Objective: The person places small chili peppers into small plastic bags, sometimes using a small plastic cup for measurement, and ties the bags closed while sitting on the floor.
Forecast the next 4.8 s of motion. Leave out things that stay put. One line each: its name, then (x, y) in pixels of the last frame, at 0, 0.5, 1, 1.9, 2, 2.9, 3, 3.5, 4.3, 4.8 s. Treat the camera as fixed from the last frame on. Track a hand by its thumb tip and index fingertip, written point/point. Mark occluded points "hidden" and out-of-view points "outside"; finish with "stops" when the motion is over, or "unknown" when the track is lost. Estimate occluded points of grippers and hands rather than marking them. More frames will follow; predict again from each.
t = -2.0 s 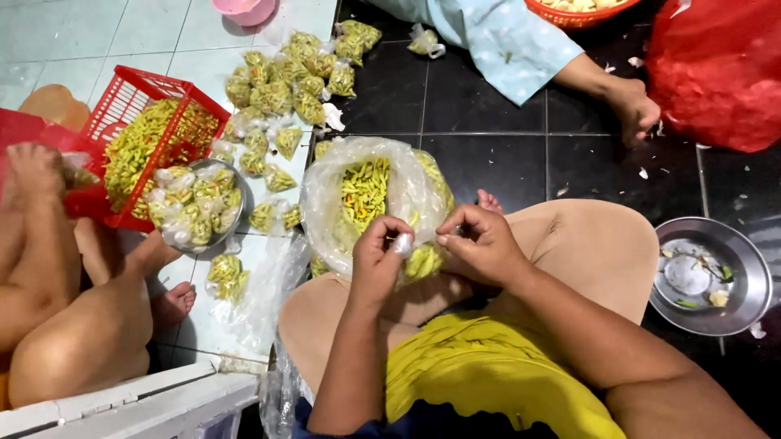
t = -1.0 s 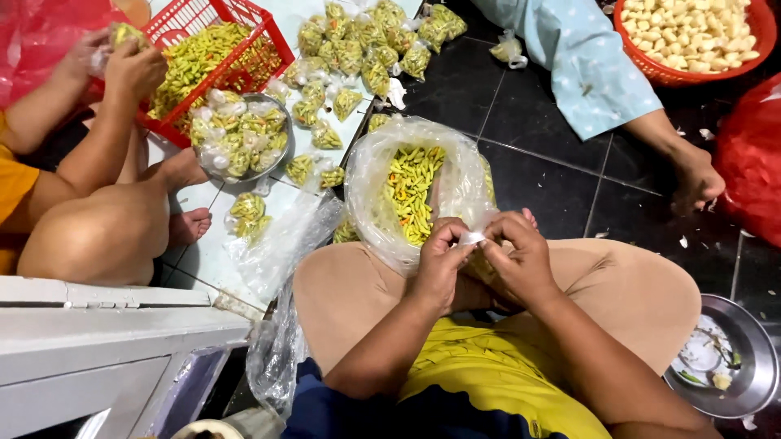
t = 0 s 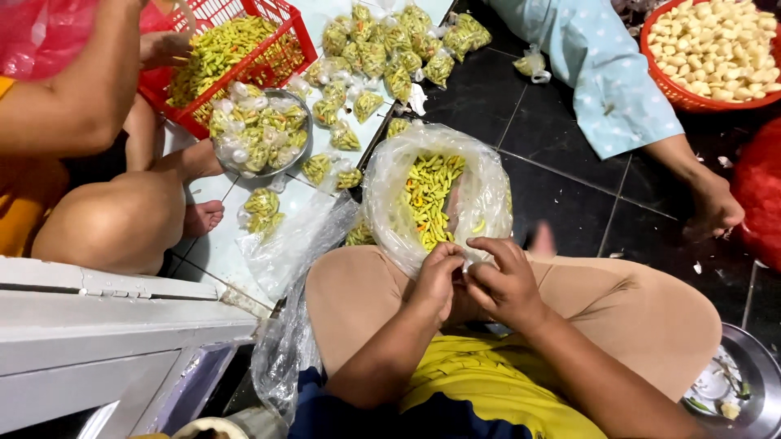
small plastic bag of chilies: (467, 266) (364, 139) stops
small clear plastic bag: hidden hidden hidden (376, 215) (372, 220) (414, 143) (408, 142) (473, 206) (493, 255) (489, 264)
left hand: (461, 255)/(461, 250) (332, 183)/(326, 171) (352, 212)/(331, 182) (366, 206)/(383, 202) (357, 209)/(370, 204) (399, 165)/(381, 131) (397, 169)/(386, 145) (422, 208)/(433, 193) (517, 283)/(479, 238) (478, 270)/(482, 269)
right hand: (463, 273)/(471, 273) (438, 407)/(433, 396) unknown

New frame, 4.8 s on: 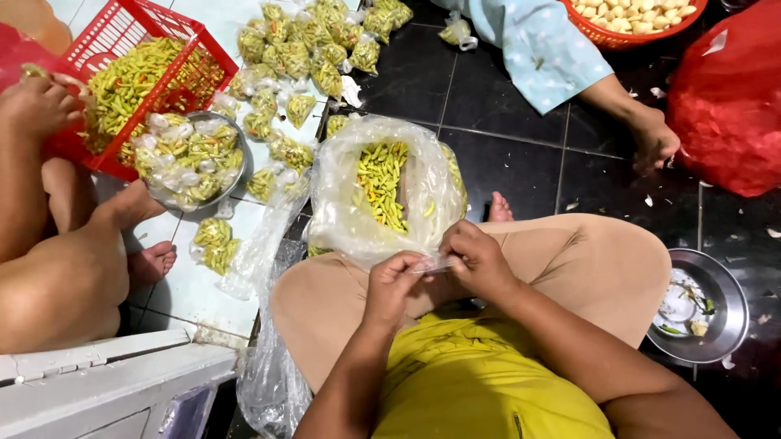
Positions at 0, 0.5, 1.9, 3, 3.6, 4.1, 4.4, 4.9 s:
small clear plastic bag: (430, 260) (442, 289) (436, 257) (255, 188) (344, 192) (341, 191) (275, 190) (353, 178)
left hand: (419, 268)/(424, 266) (414, 261)/(412, 284) (421, 267)/(427, 249) (285, 176)/(247, 168) (331, 175)/(342, 177) (342, 172)/(321, 165) (310, 170)/(274, 169) (373, 185)/(349, 161)
right hand: (445, 256)/(445, 258) (467, 283)/(462, 284) (444, 275)/(457, 273) (371, 196)/(372, 188) (382, 207)/(363, 200) (383, 245)/(381, 233) (394, 221)/(390, 210) (363, 156)/(362, 141)

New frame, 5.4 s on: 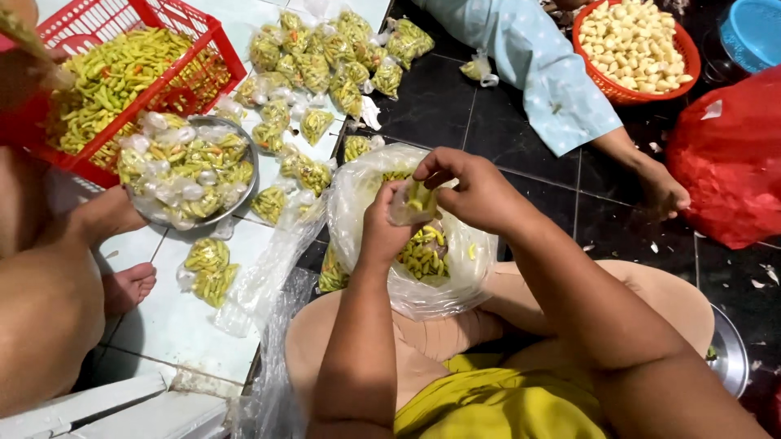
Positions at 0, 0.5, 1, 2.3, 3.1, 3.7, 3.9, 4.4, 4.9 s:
small clear plastic bag: (412, 205) (424, 211) (418, 216) (424, 221) (408, 217) (408, 225) (411, 222) (409, 219) (404, 213)
handful of chili peppers: hidden hidden hidden hidden (432, 239) (416, 213) (416, 207) hidden hidden
left hand: (435, 222)/(413, 191) (441, 236)/(423, 186) (409, 217)/(402, 199) (420, 224)/(413, 222) (398, 205)/(397, 202) (398, 206)/(400, 211) (399, 207)/(400, 211) (397, 206)/(399, 209) (386, 202)/(387, 205)
right hand: (444, 197)/(419, 179) (441, 203)/(443, 200) (438, 208)/(440, 204) (412, 281)/(414, 268) (431, 251)/(425, 238) (423, 220)/(419, 210) (424, 212)/(417, 203) (420, 208)/(409, 200) (417, 285)/(403, 269)

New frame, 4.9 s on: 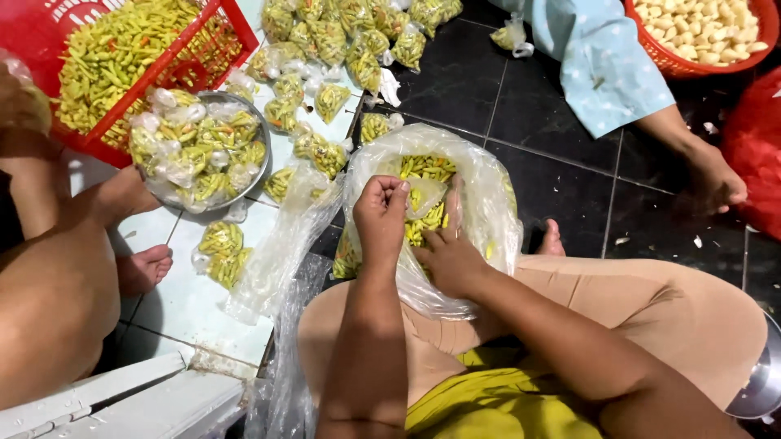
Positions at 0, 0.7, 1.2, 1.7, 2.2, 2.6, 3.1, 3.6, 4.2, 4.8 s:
small clear plastic bag: (422, 198) (421, 204) (425, 195) (432, 198) (399, 191) (458, 208) (486, 214) (432, 204) (436, 209) (452, 217)
left hand: (404, 185)/(404, 188) (407, 189)/(410, 191) (402, 185)/(407, 187) (396, 182)/(401, 177) (408, 201)/(410, 190) (455, 232)/(452, 229) (474, 241)/(464, 240) (407, 187)/(406, 187) (430, 198)/(437, 188) (460, 216)/(454, 220)
right hand: (433, 271)/(420, 254) (432, 201)/(428, 184) (463, 206)/(449, 179) (448, 196)/(442, 187) (489, 173)/(492, 158) (452, 187)/(452, 180) (535, 157)/(522, 167) (451, 239)/(449, 236) (434, 234)/(448, 219) (466, 202)/(461, 196)

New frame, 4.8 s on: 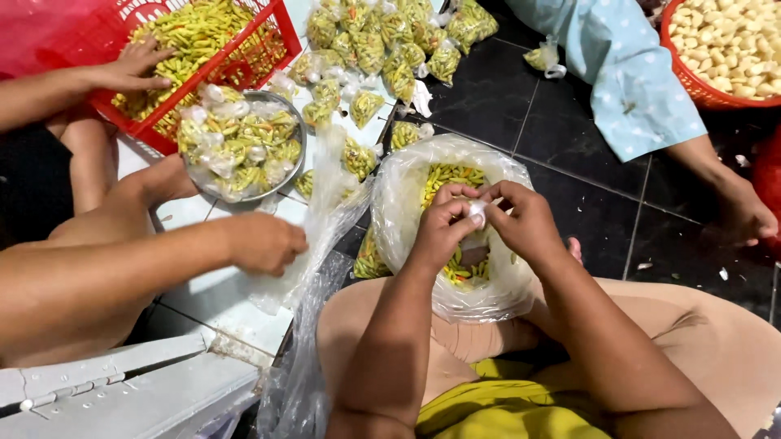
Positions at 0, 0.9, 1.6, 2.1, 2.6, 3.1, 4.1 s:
small clear plastic bag: (473, 219) (405, 177) hidden hidden hidden hidden hidden
small clear plastic bag: hidden hidden hidden (336, 182) (336, 159) (521, 208) (530, 170)
left hand: (482, 219)/(475, 223) (397, 178)/(394, 175) (312, 200)/(310, 202) (346, 185)/(341, 180) (374, 175)/(352, 176) (514, 229)/(523, 181) (507, 223)/(509, 225)
right hand: (488, 206)/(483, 199) (415, 175)/(420, 164) (343, 217)/(334, 203) (487, 245)/(474, 230) (560, 263)/(553, 245) (562, 218)/(538, 215) (546, 226)/(538, 224)

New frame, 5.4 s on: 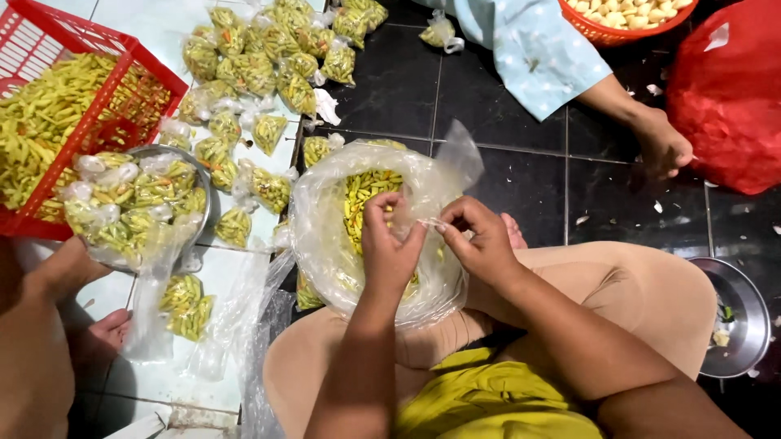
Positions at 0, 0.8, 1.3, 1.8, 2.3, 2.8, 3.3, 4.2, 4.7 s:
small clear plastic bag: (437, 189) (428, 193) (419, 198) (349, 219) (316, 208) (315, 215) (332, 205) (384, 210) (377, 215)
handful of chili peppers: hidden hidden hidden hidden hidden (404, 225) (417, 198) (386, 183) (373, 205)
left hand: (420, 226)/(396, 197) (419, 230)/(407, 208) (437, 263)/(383, 171) (387, 243)/(329, 179) (358, 216)/(311, 183) (364, 212)/(326, 185) (366, 204)/(324, 181) (411, 223)/(384, 184) (406, 224)/(376, 185)
right hand: (439, 225)/(442, 226) (429, 236)/(439, 203) (432, 223)/(430, 222) (371, 184)/(367, 190) (374, 248)/(372, 217) (405, 248)/(397, 229) (409, 220)/(402, 195) (391, 197)/(376, 193) (388, 182)/(373, 183)

